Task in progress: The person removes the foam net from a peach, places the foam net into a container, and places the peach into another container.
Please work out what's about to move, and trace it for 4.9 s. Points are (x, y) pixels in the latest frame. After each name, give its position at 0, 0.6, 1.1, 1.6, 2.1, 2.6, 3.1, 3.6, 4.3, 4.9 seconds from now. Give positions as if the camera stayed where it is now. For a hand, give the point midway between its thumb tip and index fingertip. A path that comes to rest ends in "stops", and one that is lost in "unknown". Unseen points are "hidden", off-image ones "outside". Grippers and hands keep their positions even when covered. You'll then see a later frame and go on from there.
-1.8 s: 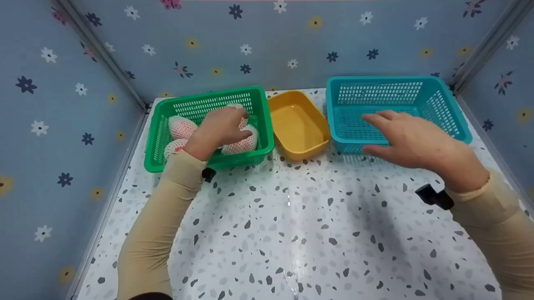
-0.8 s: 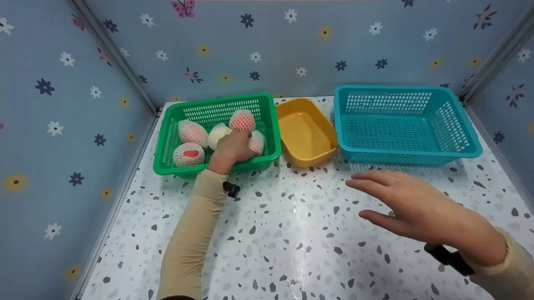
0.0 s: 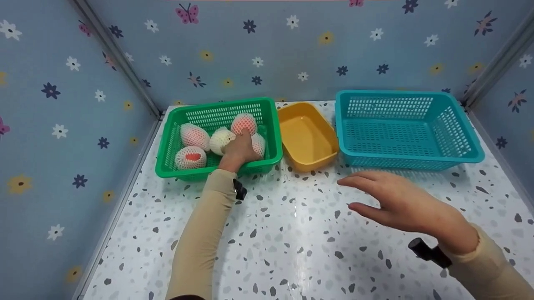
yellow-red peach: (255, 146) (255, 134) (265, 132) (286, 147) (303, 166) (313, 179) (318, 186) (318, 189) (317, 192) (315, 195)
white foam net: (256, 144) (256, 131) (266, 129) (287, 143) (304, 164) (314, 176) (318, 183) (320, 185) (317, 188) (317, 189)
left hand: (250, 143) (249, 130) (261, 128) (283, 142) (300, 161) (309, 173) (313, 179) (314, 183) (308, 184) (283, 173)
right hand: (337, 193) (336, 198) (337, 194) (343, 194) (345, 191) (348, 190) (348, 192) (347, 193) (337, 189) (312, 179)

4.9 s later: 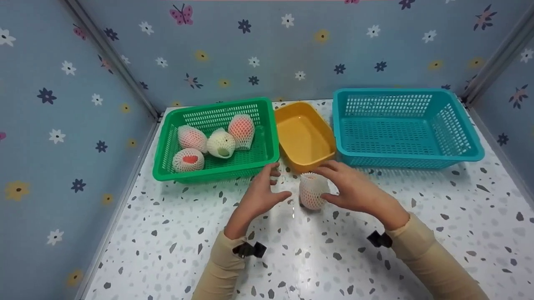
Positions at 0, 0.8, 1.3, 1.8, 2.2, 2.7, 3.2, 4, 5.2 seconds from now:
yellow-red peach: (313, 196) (313, 196) (310, 197) (307, 202) stops
white foam net: (314, 191) (312, 194) (310, 194) (309, 197) (315, 193) (318, 169) (309, 134) (299, 124) (300, 142)
left hand: (280, 174) (281, 182) (284, 186) (287, 190) (289, 192) (289, 195) (290, 198) (290, 198) (290, 204)
right hand: (308, 180) (298, 178) (304, 181) (307, 178) (313, 173) (321, 155) (316, 129) (296, 123) (293, 153)

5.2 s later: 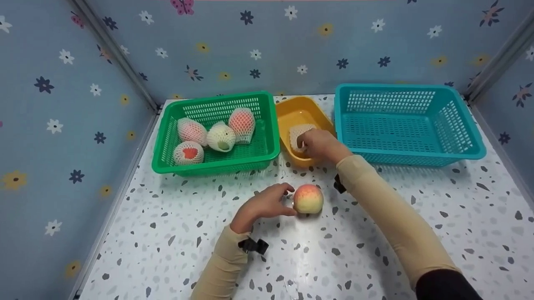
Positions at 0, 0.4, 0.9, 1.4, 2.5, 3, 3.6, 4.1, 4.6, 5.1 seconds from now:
yellow-red peach: (308, 199) (308, 199) (308, 199) (308, 199) (307, 199) (305, 200) (307, 200) (322, 186) (347, 155) (360, 127)
right hand: (293, 148) (290, 147) (292, 144) (292, 138) (298, 193) (293, 199) (296, 199) (313, 186) (337, 153) (351, 124)

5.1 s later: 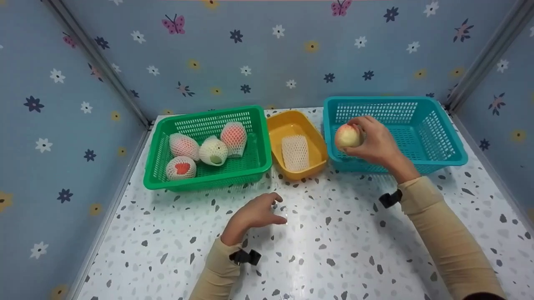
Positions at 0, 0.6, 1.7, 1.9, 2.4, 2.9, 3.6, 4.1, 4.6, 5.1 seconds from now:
yellow-red peach: (348, 137) (351, 139) (346, 145) (345, 146) (344, 146) (347, 152) stops
right hand: (339, 136) (343, 136) (335, 142) (333, 144) (331, 145) (331, 142) (341, 129) (341, 143) (337, 167) (335, 184)

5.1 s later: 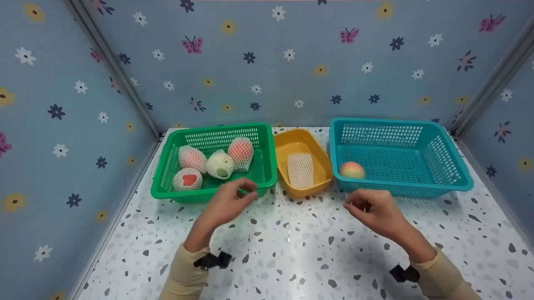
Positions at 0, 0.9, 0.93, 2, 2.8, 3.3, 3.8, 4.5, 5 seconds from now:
red peach in foam net: (188, 180) (187, 178) (188, 177) (189, 174) (203, 160) (243, 177) (270, 192) (292, 210) (301, 215)
left hand: (252, 187) (194, 174) (194, 174) (193, 171) (203, 155) (240, 171) (268, 187) (293, 207) (304, 209)
right hand: (339, 202) (345, 215) (345, 215) (347, 222) (349, 223) (349, 222) (350, 223) (346, 222) (345, 225)

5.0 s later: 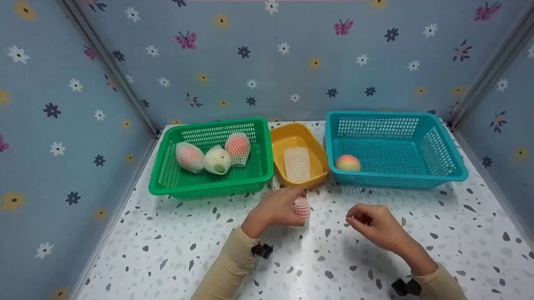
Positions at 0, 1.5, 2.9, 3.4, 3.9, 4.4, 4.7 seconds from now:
left hand: (300, 203) (299, 198) (292, 207) (276, 209) (266, 199) stops
right hand: (340, 217) (335, 217) (325, 223) (320, 222) (287, 220) (281, 212) (283, 207)

